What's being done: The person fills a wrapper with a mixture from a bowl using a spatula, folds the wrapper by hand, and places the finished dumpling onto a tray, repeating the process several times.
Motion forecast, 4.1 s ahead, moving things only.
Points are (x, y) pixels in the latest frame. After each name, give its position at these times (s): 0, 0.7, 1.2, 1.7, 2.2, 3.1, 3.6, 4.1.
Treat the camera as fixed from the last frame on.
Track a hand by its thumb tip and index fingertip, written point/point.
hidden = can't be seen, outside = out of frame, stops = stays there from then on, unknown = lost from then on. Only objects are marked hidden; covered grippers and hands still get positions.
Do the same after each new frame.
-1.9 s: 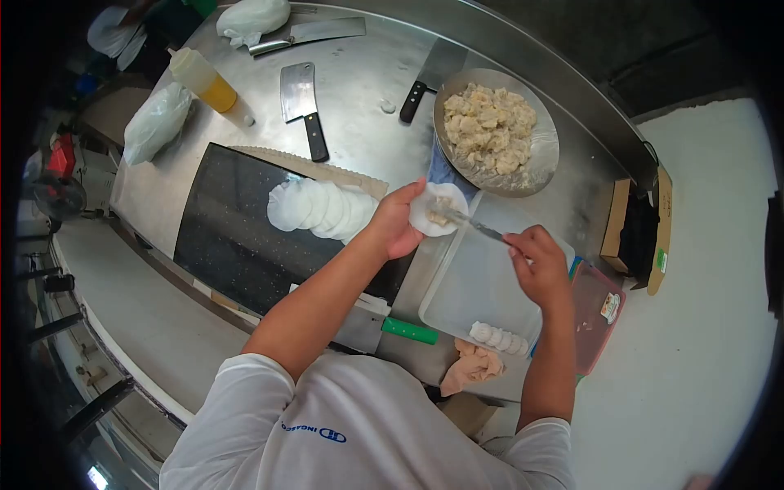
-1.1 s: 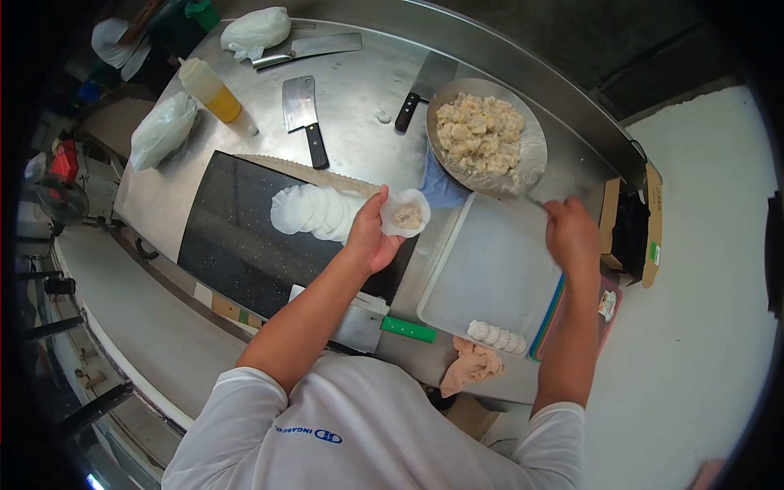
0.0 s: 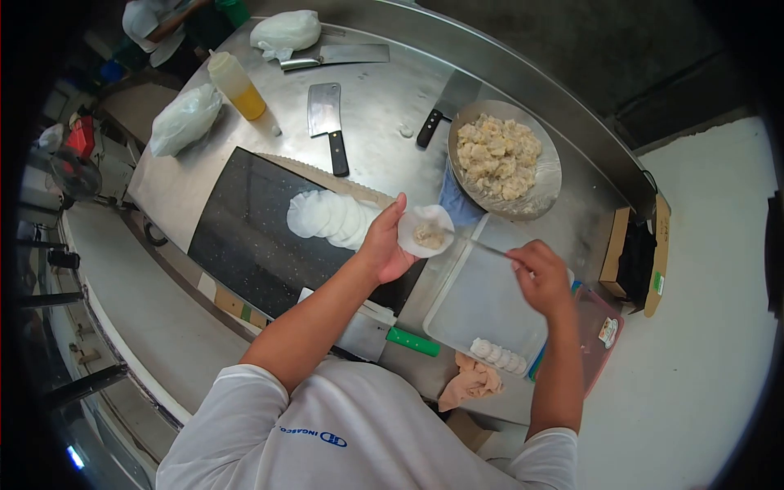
metal spatula: (479, 245) (524, 228) stops
white dumpling wrapper: (426, 230) (402, 268) (421, 367) (424, 387) (422, 370) (440, 360) (459, 359) (460, 356)
left hand: (402, 191)/(433, 203) (347, 231)/(412, 232) (435, 399)/(437, 341) (434, 407)/(452, 379) (444, 383)/(461, 354) (445, 375)/(455, 348) (453, 366)/(464, 338) (456, 371)/(461, 343)
right hand: (519, 262)/(514, 256) (436, 288)/(450, 288) (447, 375)/(475, 350) (459, 380)/(479, 379) (456, 369)/(473, 365) (457, 367)/(466, 362) (472, 357)/(494, 352) (462, 362)/(473, 359)

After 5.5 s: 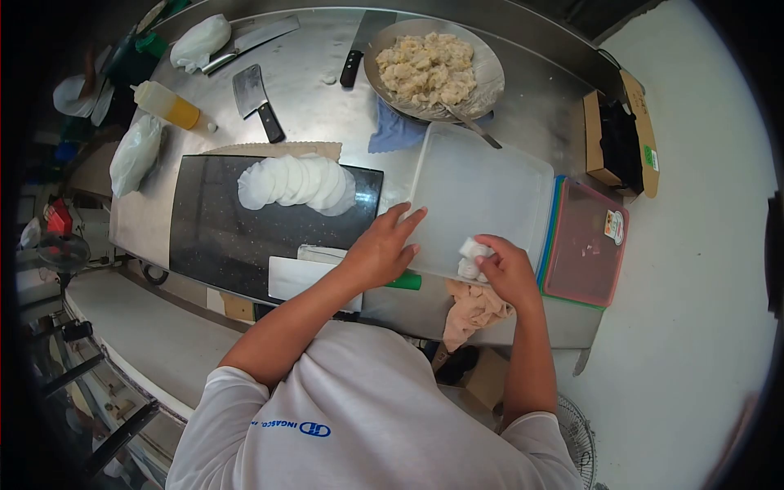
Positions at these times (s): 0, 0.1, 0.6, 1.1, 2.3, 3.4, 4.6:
metal spatula: (473, 126) (473, 126) (473, 126) (473, 126) (473, 126) (473, 126) (460, 111)
white dumpling wrapper: (474, 250) (455, 256) (454, 268) hidden hidden (453, 263) (453, 263)
white dumpling wrapper: (256, 186) (256, 186) (256, 186) (256, 186) (252, 187) (304, 276) (365, 219)
left hand: (414, 243)/(424, 204) (411, 246)/(421, 208) (406, 247)/(414, 211) (256, 181)/(259, 159) (260, 166)/(261, 160) (304, 244)/(319, 226) (365, 202)/(367, 180)
right hand: (479, 258)/(477, 237) (467, 261)/(462, 239) (460, 275)/(454, 257) (395, 252)/(401, 231) (359, 238)/(359, 223) (325, 264)/(321, 243) (490, 130)/(489, 121)

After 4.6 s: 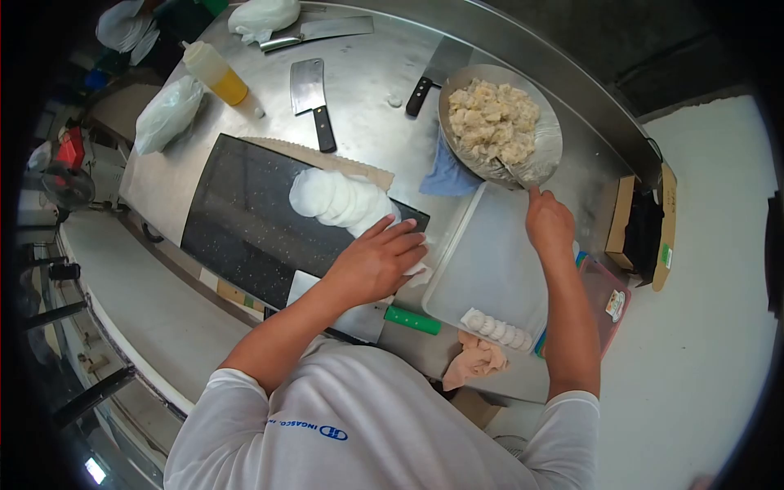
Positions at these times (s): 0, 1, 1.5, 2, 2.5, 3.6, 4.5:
metal spatula: (517, 178) (521, 179) (507, 190) (472, 217) (502, 178) (502, 183) (501, 207)
white dumpling wrapper: (416, 273) (434, 169) (453, 187) (442, 199) (421, 175) (435, 171) (437, 183)
left hand: (422, 258)/(425, 233) (434, 170)/(433, 158) (433, 153)/(457, 164) (421, 161)/(449, 177) (396, 144)/(425, 151) (416, 138)/(442, 146) (408, 142)/(446, 160)
right hand: (540, 204)/(540, 194) (543, 183)/(532, 176) (539, 209)/(532, 199) (516, 232)/(508, 221) (536, 195)/(526, 186) (531, 200)/(524, 190) (528, 223)/(523, 214)

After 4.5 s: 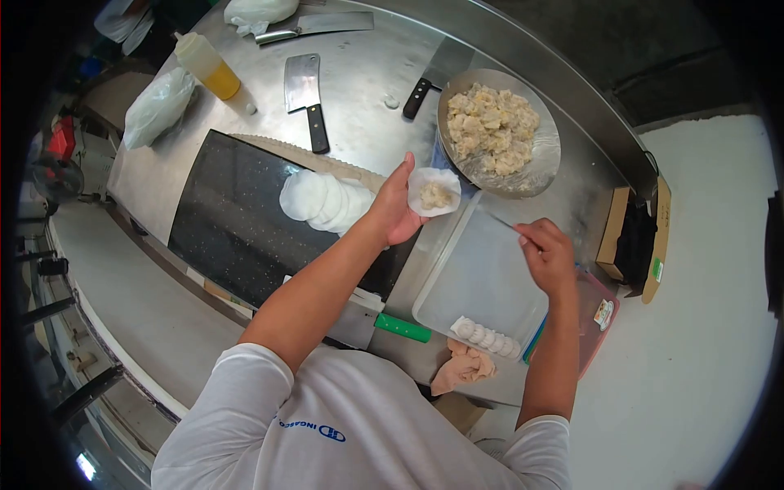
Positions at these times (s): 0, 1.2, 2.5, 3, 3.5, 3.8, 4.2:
white dumpling wrapper: (434, 192) (393, 354) (404, 367) (415, 357) (427, 355) (432, 354) (433, 347)
left hand: (405, 148)/(443, 167) (404, 379)/(401, 302) (424, 373)/(436, 357) (424, 375)/(436, 346) (424, 363)/(438, 344) (426, 357)/(437, 340) (425, 349)/(440, 341)
right hand: (524, 237)/(519, 227) (424, 386)/(456, 349) (448, 367)/(459, 370) (445, 364)/(447, 365) (449, 356)/(456, 359) (448, 353)/(452, 354) (446, 353)/(452, 354)

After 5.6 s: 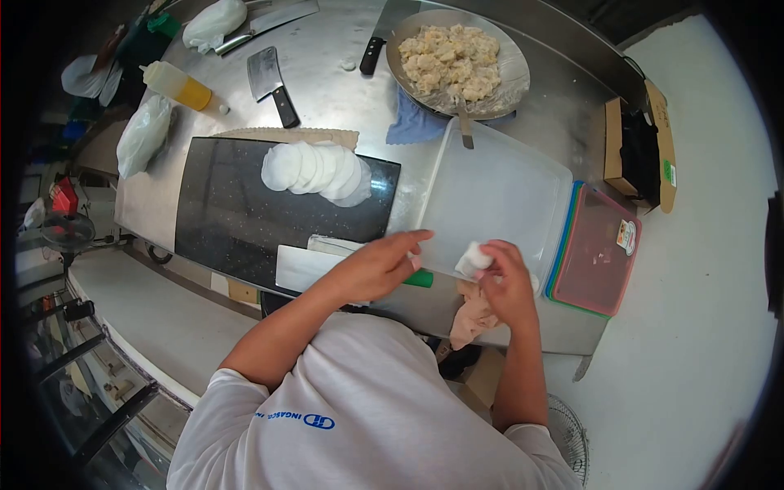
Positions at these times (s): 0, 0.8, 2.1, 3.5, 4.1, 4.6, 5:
white dumpling wrapper: (479, 255) (457, 261) stops
peach cloth: (473, 314) (473, 314) (479, 312) (477, 333) (481, 326) (479, 320) (466, 320)
left hand: (418, 255)/(428, 235) (426, 298)/(421, 294) (474, 316)/(487, 306) (480, 332)/(490, 322) (487, 333)/(482, 318) (480, 314)/(475, 306) (473, 309)/(473, 300)
right hand: (475, 271)/(479, 248) (491, 272)/(497, 261) (475, 308)/(475, 300) (488, 326)/(492, 326) (502, 328)/(513, 318) (494, 314)/(501, 311) (498, 307)/(499, 302)

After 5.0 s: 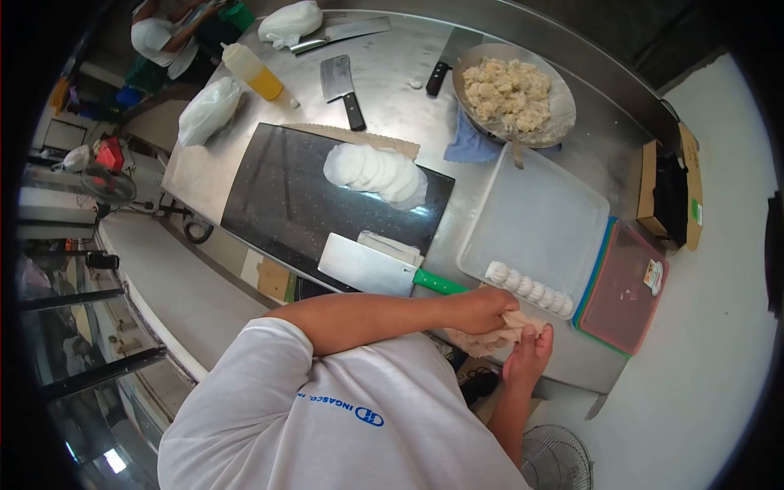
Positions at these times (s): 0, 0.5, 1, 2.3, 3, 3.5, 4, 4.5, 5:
white dumpling wrapper: (344, 165) (344, 165) (344, 165) (344, 165) (341, 164) (338, 159) (443, 132) (644, 478) (638, 483)
peach cloth: (496, 333) (495, 327) (497, 330) (465, 319) (465, 319) (465, 319) (482, 303) (503, 318) (503, 318)
right hand: (530, 321)/(530, 317) (533, 319)/(536, 306) (522, 318)/(528, 314) (500, 299)/(514, 287) (345, 185)/(342, 179) (338, 159)/(334, 157) (450, 113)/(450, 100) unknown

